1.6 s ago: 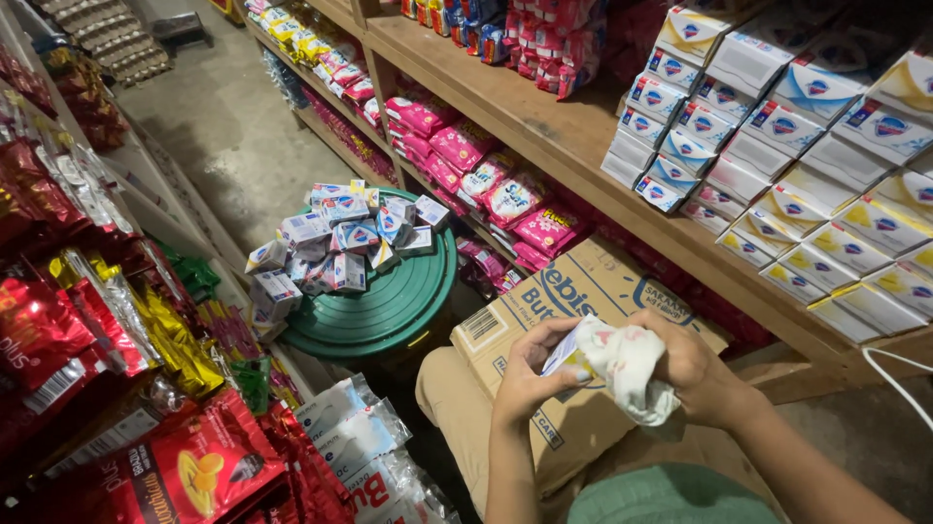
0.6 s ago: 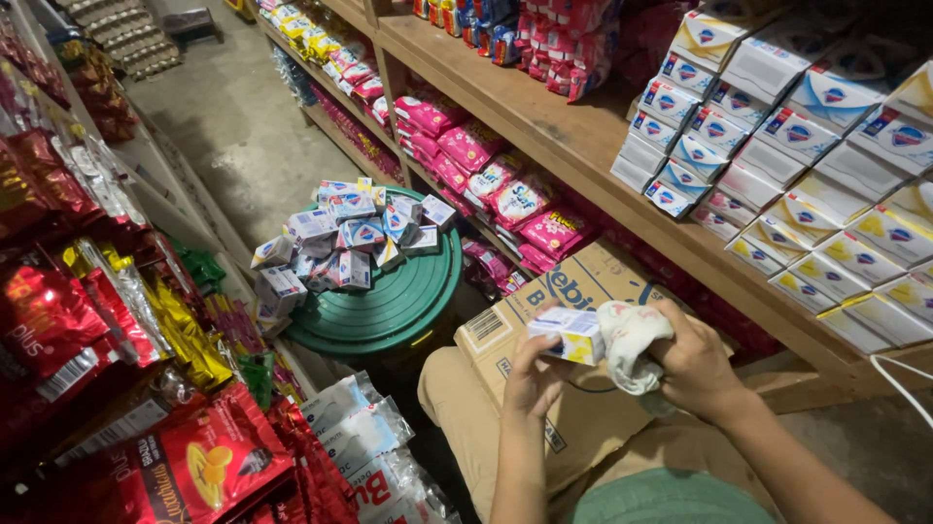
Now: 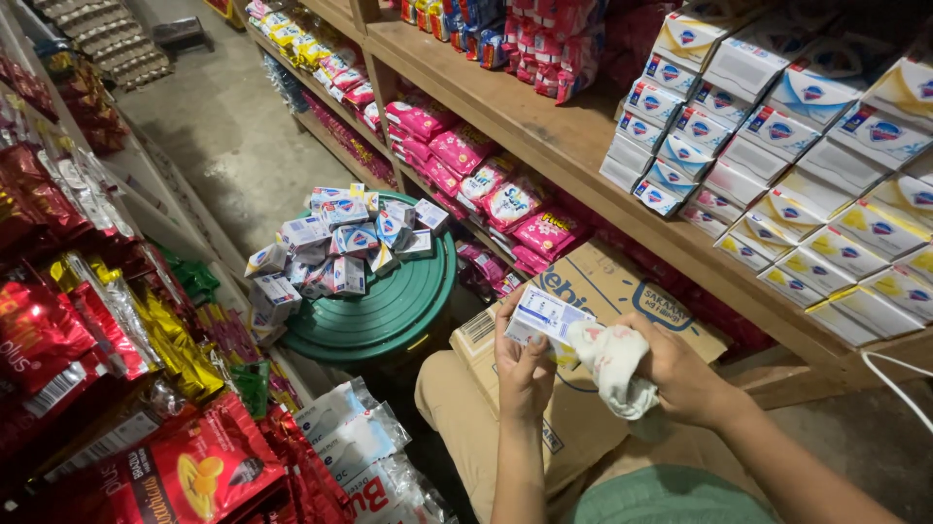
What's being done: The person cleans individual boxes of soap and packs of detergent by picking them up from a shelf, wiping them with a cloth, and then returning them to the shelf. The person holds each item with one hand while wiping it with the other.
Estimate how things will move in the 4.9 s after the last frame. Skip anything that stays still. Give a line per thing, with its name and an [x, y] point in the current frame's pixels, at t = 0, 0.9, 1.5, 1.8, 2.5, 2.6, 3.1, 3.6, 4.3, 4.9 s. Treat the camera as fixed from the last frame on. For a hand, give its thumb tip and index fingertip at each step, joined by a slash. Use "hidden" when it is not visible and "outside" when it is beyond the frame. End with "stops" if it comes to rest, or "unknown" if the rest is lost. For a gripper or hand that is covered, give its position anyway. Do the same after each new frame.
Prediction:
white and yellow soap box: [551, 327] [560, 337] [573, 338] [574, 343] [580, 348] [583, 343] [580, 353] [582, 348] [557, 345] [566, 345]
white cloth with pink print: [618, 368] [622, 363] [625, 369] [624, 363] [632, 357] [635, 366] [637, 348] [637, 359] [644, 347] [642, 365]
left hand: [540, 338]/[522, 291] [560, 354]/[538, 298] [579, 371]/[563, 306] [585, 373]/[569, 306] [583, 373]/[575, 308] [585, 371]/[577, 309] [580, 369]/[582, 316] [585, 373]/[587, 316] [561, 381]/[541, 303] [582, 380]/[557, 311]
right hand: [616, 387]/[604, 354] [618, 386]/[609, 348] [612, 387]/[610, 334] [617, 374]/[617, 328] [624, 378]/[618, 344] [625, 379]/[616, 347] [627, 376]/[617, 345] [633, 372]/[622, 347] [634, 369]/[621, 337] [632, 379]/[628, 349]

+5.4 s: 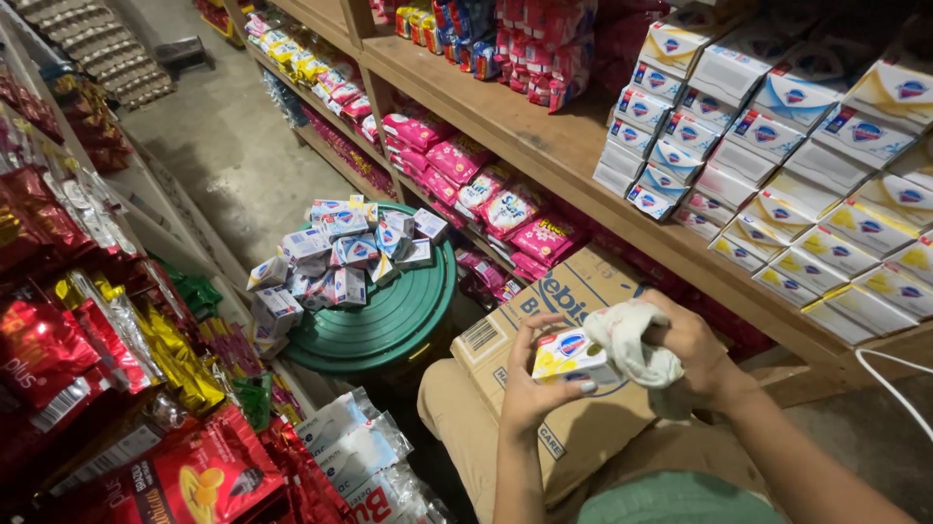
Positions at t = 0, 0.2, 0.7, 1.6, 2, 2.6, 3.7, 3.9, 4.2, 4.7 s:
white and yellow soap box: [571, 357] [576, 355] [563, 350] [571, 360] [565, 360] [571, 363] [559, 360] [567, 360] [552, 355] [531, 345]
white cloth with pink print: [637, 344] [644, 359] [621, 356] [611, 366] [611, 349] [614, 360] [607, 360] [608, 365] [614, 370] [612, 384]
left hand: [591, 388]/[560, 319] [593, 384]/[557, 311] [546, 352]/[555, 302] [540, 335]/[576, 317] [530, 335]/[569, 320] [539, 331]/[579, 319] [534, 331]/[570, 314] [542, 334]/[579, 319] [512, 332]/[555, 311] [487, 337]/[531, 319]
right hand: [627, 368]/[616, 340] [631, 364]/[624, 342] [616, 382]/[608, 352] [613, 383]/[606, 356] [619, 371]/[613, 343] [618, 374]/[614, 352] [614, 372]/[610, 351] [609, 374]/[603, 344] [620, 381]/[615, 355] [612, 403]/[610, 372]

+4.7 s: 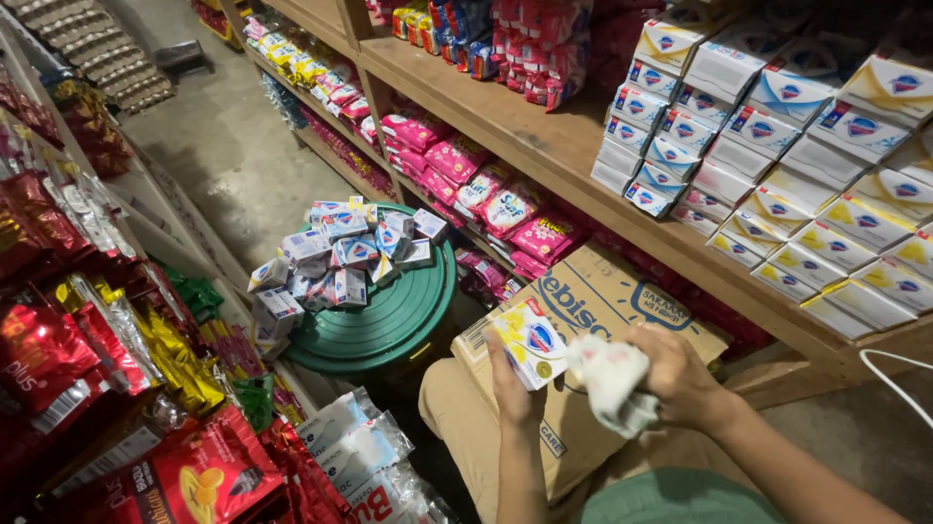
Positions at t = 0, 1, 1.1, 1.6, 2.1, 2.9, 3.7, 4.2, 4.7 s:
white and yellow soap box: [531, 344] [535, 344] [548, 349] [588, 362] [587, 371] [564, 339] [570, 348] [581, 344] [573, 339]
white cloth with pink print: [612, 383] [603, 383] [611, 365] [637, 352] [631, 361] [620, 386] [622, 354] [632, 339] [623, 344]
left hand: [487, 336]/[531, 317] [504, 334]/[534, 313] [519, 340]/[540, 317] [599, 382]/[586, 322] [598, 387]/[587, 328] [540, 329]/[552, 307] [560, 330]/[561, 323] [566, 343]/[563, 308] [560, 346]/[552, 310]
right hand: [611, 402]/[610, 371] [607, 394]/[597, 368] [611, 384]/[600, 359] [628, 375]/[620, 350] [631, 379]/[620, 353] [630, 393]/[616, 370] [627, 372]/[620, 343] [630, 370]/[627, 326] [625, 373]/[620, 335]

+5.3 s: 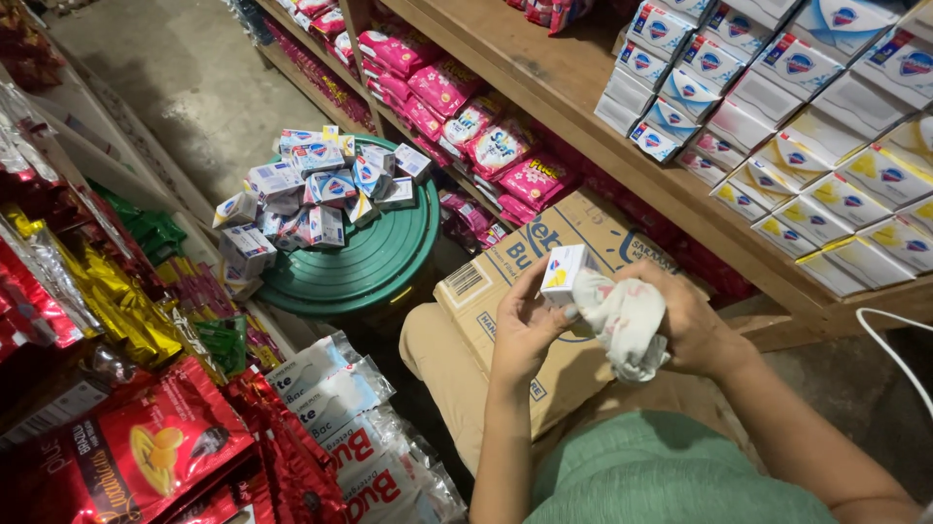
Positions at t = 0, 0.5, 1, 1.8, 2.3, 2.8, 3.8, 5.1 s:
white and yellow soap box: [570, 282] [570, 287] [566, 296] [564, 298] [567, 311] [561, 300] [565, 327] [555, 326]
white cloth with pink print: [627, 322] [628, 317] [628, 319] [607, 359] [609, 350] [595, 354] [607, 318] [614, 314]
left hand: [574, 314]/[557, 255] [573, 323]/[558, 261] [560, 321]/[552, 265] [547, 284]/[562, 261] [549, 287]/[575, 281] [535, 280]/[565, 287] [546, 285]/[579, 304] [531, 289]/[570, 300]
right hand: [616, 347]/[612, 304] [617, 338]/[613, 305] [620, 337]/[620, 292] [607, 368]/[597, 339] [612, 363]/[601, 332] [602, 364]/[589, 337] [611, 336]/[606, 297] [609, 335]/[611, 296]

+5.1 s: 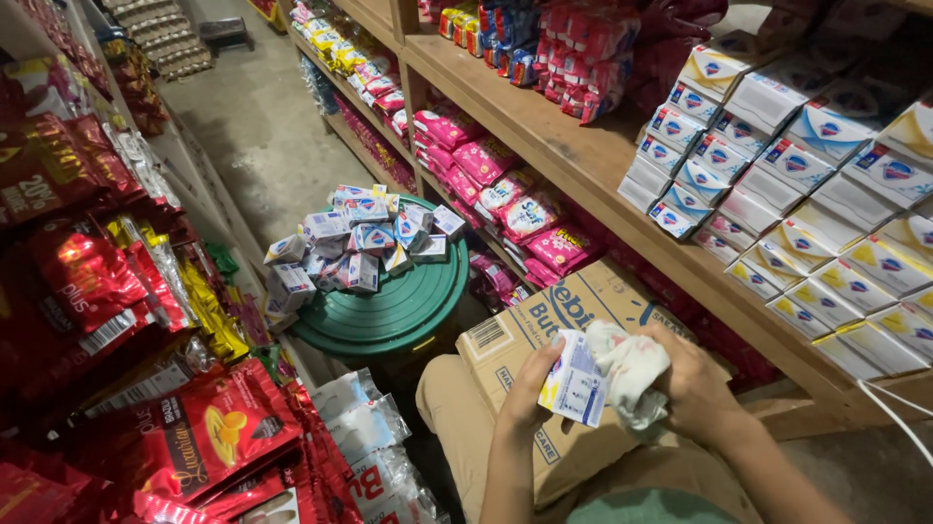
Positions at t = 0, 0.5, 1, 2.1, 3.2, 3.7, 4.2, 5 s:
white cloth with pink print: [631, 371] [638, 369] [623, 384] [628, 366] [618, 380] [616, 371] [610, 377] [594, 415]
left hand: [553, 340]/[590, 356] [565, 347]/[594, 355] [573, 339]/[597, 342] [568, 334]/[588, 333] [567, 342]/[559, 340] [550, 330]/[587, 325] [551, 329]/[586, 331] [538, 326]/[576, 330]
right hand: [626, 392]/[629, 352] [639, 388]/[638, 346] [628, 407]/[624, 377] [635, 394]/[625, 365] [630, 401]/[620, 378] [636, 397]/[628, 374] [631, 404]/[615, 376] [606, 423]/[592, 402]

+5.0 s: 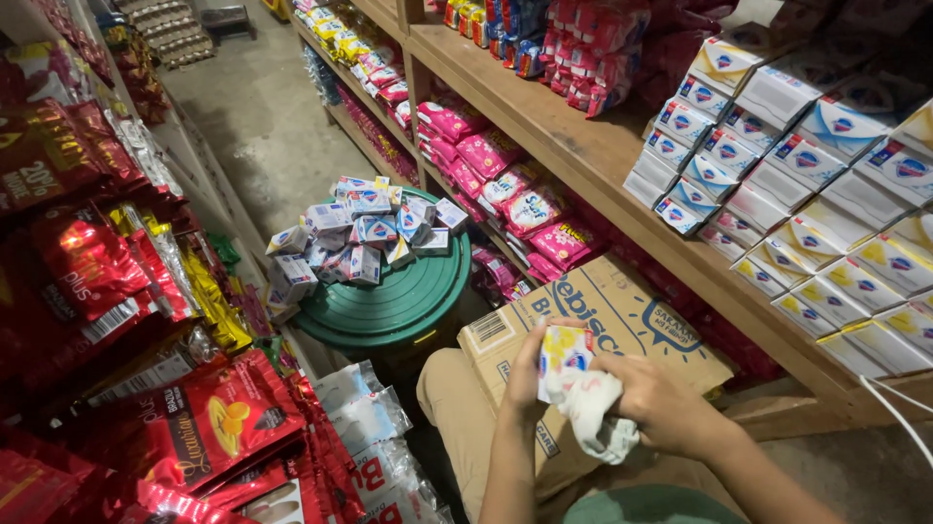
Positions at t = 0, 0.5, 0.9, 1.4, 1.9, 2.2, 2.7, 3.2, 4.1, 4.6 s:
white and yellow soap box: [564, 362] [553, 361] [578, 354] [566, 365] [570, 360] [577, 374] [570, 367] [570, 363] [571, 346] [552, 342]
white cloth with pink print: [596, 412] [613, 406] [591, 397] [595, 388] [604, 385] [608, 375] [618, 365] [624, 390] [619, 390] [620, 379]
left hand: [541, 322]/[579, 327] [525, 317]/[570, 321] [554, 323]/[591, 330] [542, 318]/[585, 332] [560, 336]/[584, 320] [546, 323]/[592, 321] [555, 344]/[582, 315] [589, 397]/[583, 330] [590, 380]/[575, 305] [561, 348]/[548, 299]
right hand: [607, 420]/[594, 399] [621, 417]/[609, 394] [609, 406]/[599, 383] [612, 398]/[600, 378] [617, 398]/[608, 376] [619, 396]/[611, 375] [626, 393]/[611, 367] [632, 410]/[614, 381] [629, 408]/[615, 389] [615, 404]/[605, 378]

